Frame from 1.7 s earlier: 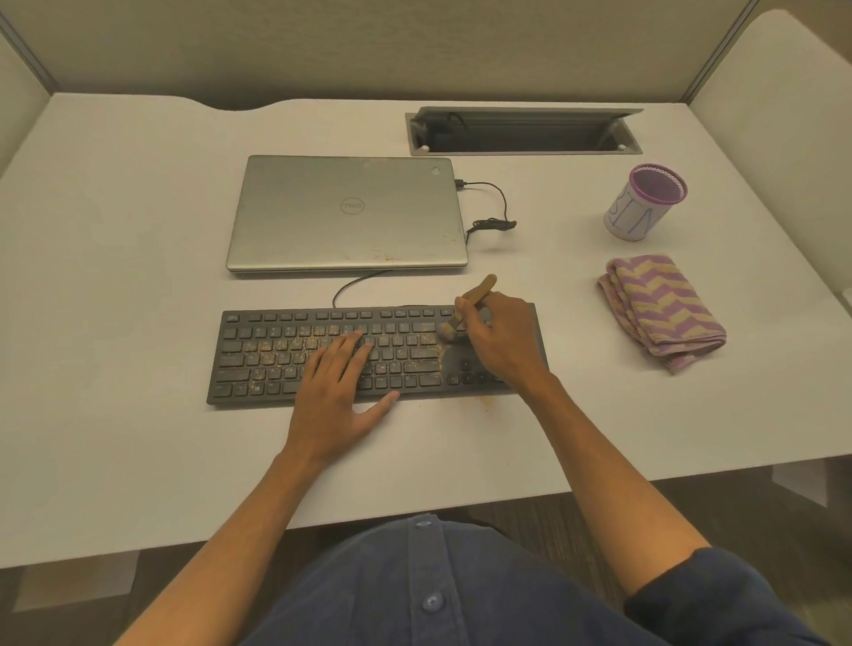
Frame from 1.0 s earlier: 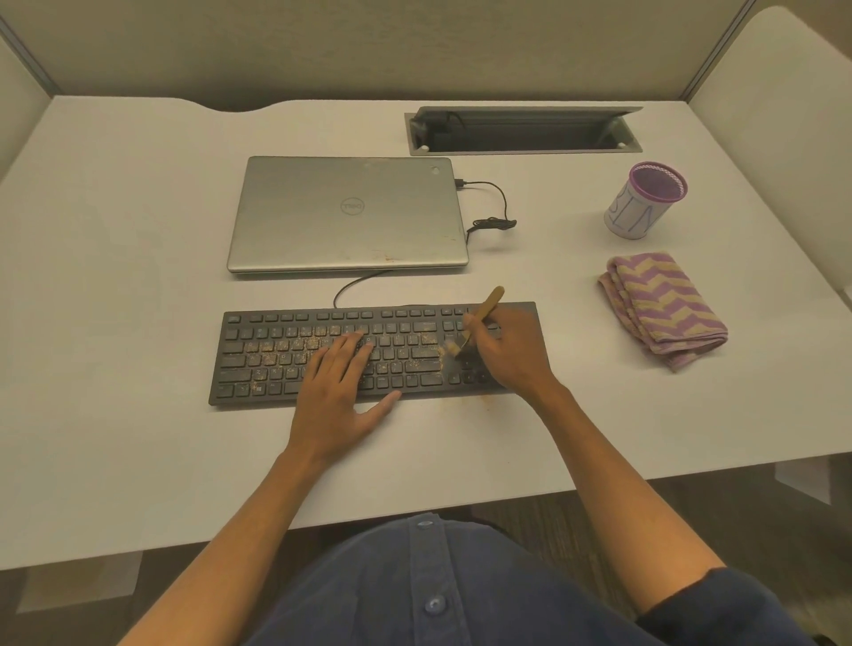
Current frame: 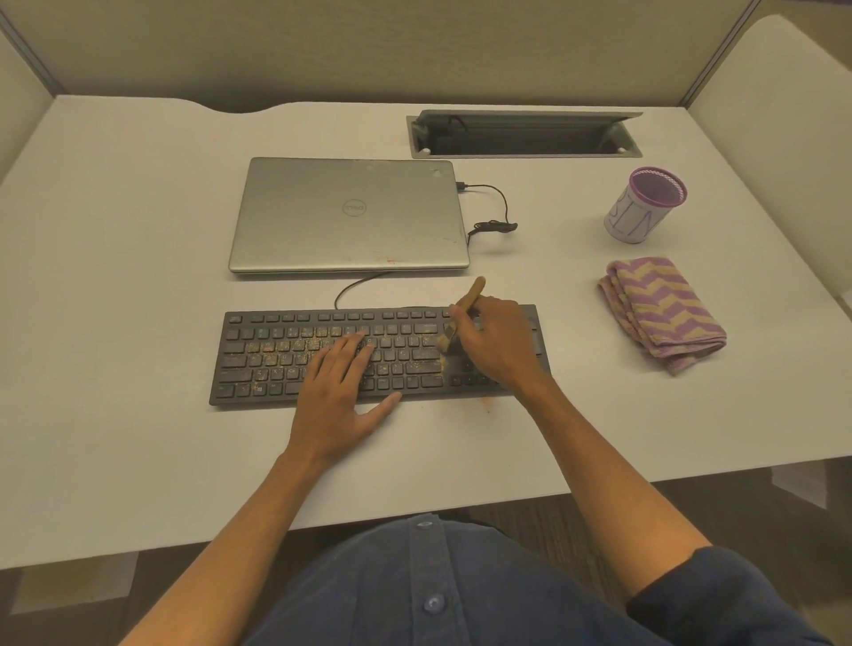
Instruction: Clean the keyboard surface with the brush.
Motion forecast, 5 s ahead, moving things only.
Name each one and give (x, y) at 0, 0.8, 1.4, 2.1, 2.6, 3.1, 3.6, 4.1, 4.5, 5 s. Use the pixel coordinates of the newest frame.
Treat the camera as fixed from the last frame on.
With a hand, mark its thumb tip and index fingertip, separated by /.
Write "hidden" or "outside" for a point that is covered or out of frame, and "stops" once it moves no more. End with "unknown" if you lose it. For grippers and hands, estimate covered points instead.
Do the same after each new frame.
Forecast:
small wooden-handled brush: (462, 314) (455, 327) (458, 330) (455, 341) (455, 342) (465, 348) (464, 356) (456, 348) (453, 349) (467, 351)
right hand: (452, 305)/(456, 322) (445, 322)/(446, 339) (450, 323)/(451, 342) (444, 332)/(451, 353) (444, 334)/(449, 353) (453, 340)/(460, 362) (452, 347)/(460, 369) (447, 344)/(451, 362) (446, 345)/(451, 364) (460, 345)/(463, 363)

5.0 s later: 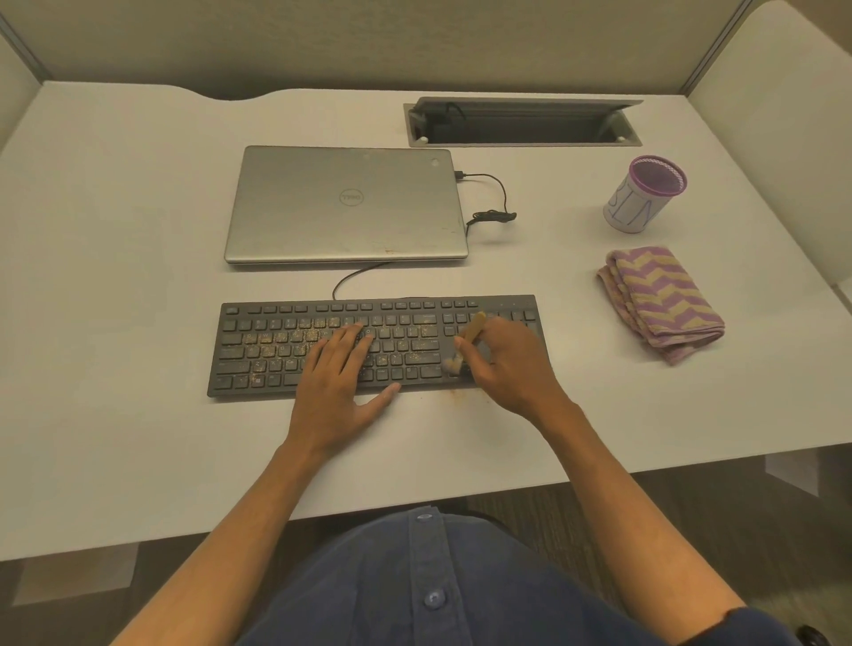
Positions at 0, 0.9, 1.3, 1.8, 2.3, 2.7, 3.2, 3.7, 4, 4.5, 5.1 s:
small wooden-handled brush: (466, 341) (462, 339) (456, 337) (459, 346) (478, 357) (490, 337) (501, 336) (471, 337) (466, 347) (448, 295) (442, 293)
left hand: (393, 382)/(365, 335) (393, 381)/(365, 336) (393, 382)/(365, 335) (393, 382)/(365, 336) (393, 381)/(365, 335) (391, 381)/(365, 336) (365, 384)/(338, 337) (344, 385)/(317, 336) stops
right hand: (459, 336)/(462, 353) (450, 330)/(462, 351) (446, 329)/(456, 346) (446, 339)/(453, 357) (472, 347)/(474, 366) (485, 328)/(482, 353) (499, 324)/(504, 356) (466, 329)/(466, 356) (463, 334)/(464, 367) (437, 286)/(442, 307) (432, 284)/(434, 304)

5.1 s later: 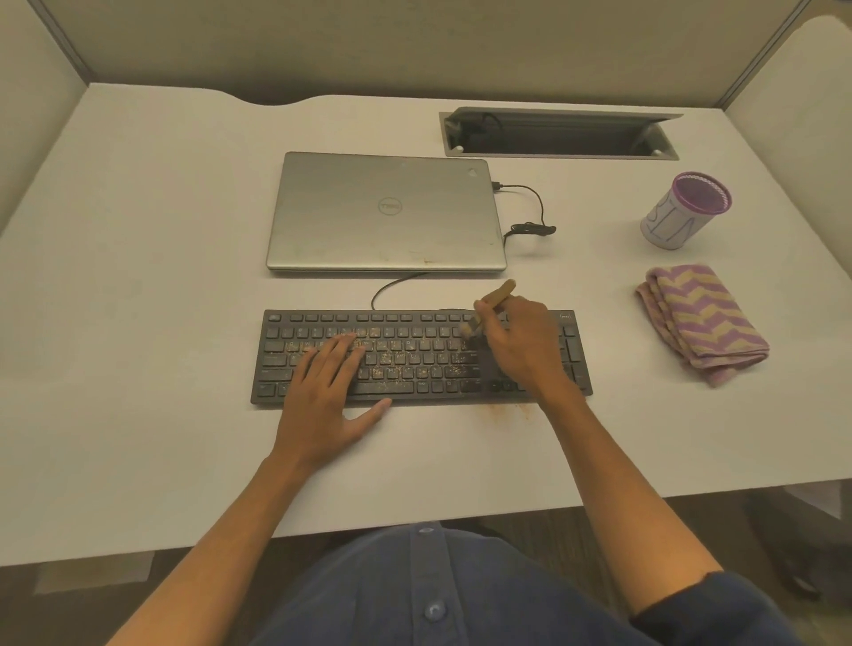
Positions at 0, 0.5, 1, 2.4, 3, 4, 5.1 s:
small wooden-handled brush: (487, 308) (476, 304) (485, 313) (475, 309) (471, 320) (501, 326) (473, 328)
right hand: (479, 299)/(478, 319) (468, 296)/(468, 314) (480, 302)/(481, 320) (467, 303)/(472, 325) (466, 312)/(471, 328) (494, 315)/(500, 337) (464, 321)/(465, 340)

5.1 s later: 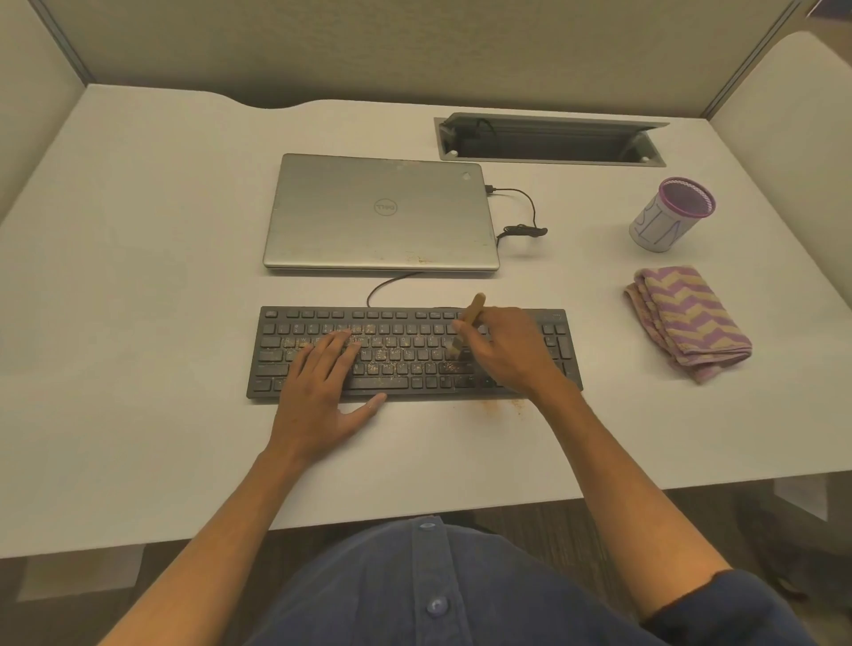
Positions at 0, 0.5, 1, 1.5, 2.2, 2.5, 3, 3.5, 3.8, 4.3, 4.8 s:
small wooden-handled brush: (466, 324) (472, 323) (464, 328) (478, 323) (491, 327) (490, 331) (465, 319) (466, 344) (471, 342) (458, 345) (453, 344)
right hand: (458, 316)/(459, 336) (462, 319)/(459, 337) (457, 321)/(457, 338) (466, 320)/(464, 336) (482, 320)/(482, 341) (478, 324)/(476, 347) (459, 305)/(458, 327) (460, 330)/(460, 352) (464, 331)/(460, 355) (449, 334)/(448, 356) (444, 334)/(445, 358)

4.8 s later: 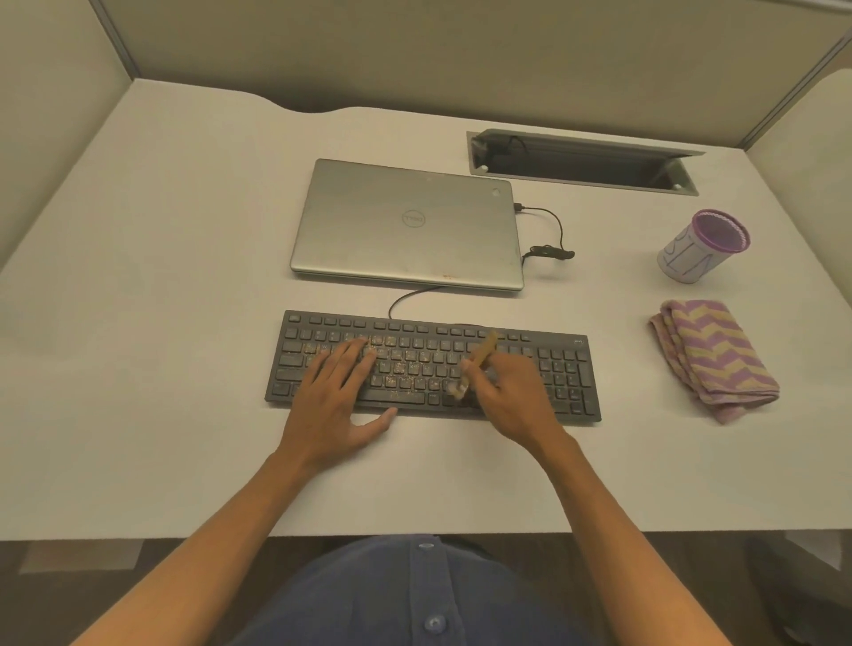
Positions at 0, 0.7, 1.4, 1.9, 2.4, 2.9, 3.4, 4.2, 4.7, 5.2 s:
small wooden-handled brush: (474, 365) (483, 359) (501, 369) (496, 384) (488, 378) (514, 367) (501, 380) (496, 355) (476, 328) (469, 332)
right hand: (466, 354)/(465, 378) (481, 345)/(477, 366) (494, 358)/(497, 387) (491, 373)/(491, 400) (483, 367)/(481, 386) (505, 360)/(502, 391) (493, 369)/(497, 398) (493, 344)/(485, 361) (475, 312)/(473, 336) (460, 324)/(457, 345)

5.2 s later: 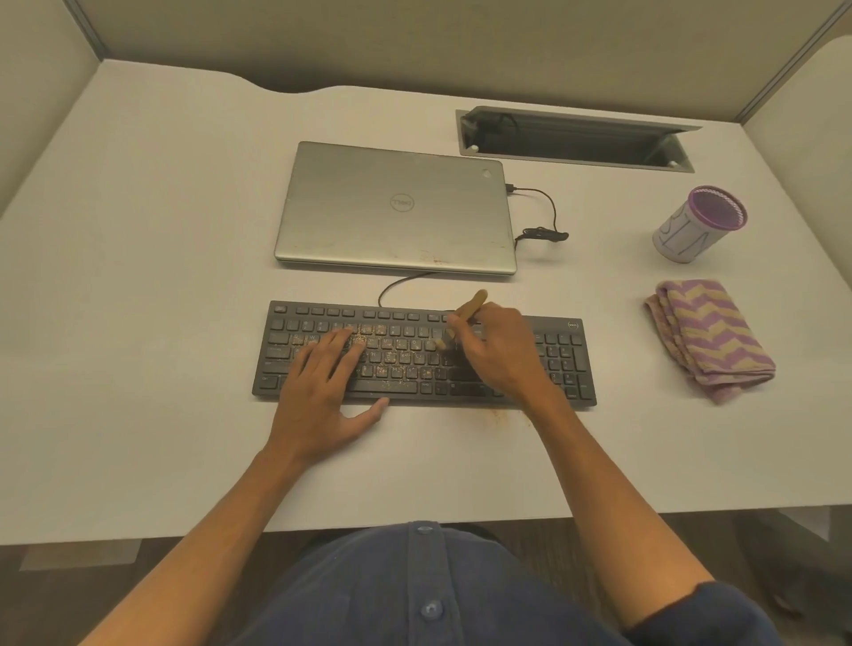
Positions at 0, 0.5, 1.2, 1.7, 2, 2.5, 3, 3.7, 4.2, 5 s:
small wooden-handled brush: (461, 318) (449, 305) (438, 301) (435, 301) (435, 300) (445, 317) (447, 311) (462, 318) (468, 322) (459, 321)
right hand: (452, 311)/(449, 332) (441, 293)/(443, 313) (430, 291)/(429, 315) (426, 292)/(429, 309) (425, 294)/(427, 313) (433, 307)/(437, 323) (438, 301)/(447, 317) (452, 312)/(454, 327) (460, 309)/(462, 325) (449, 310)/(451, 323)

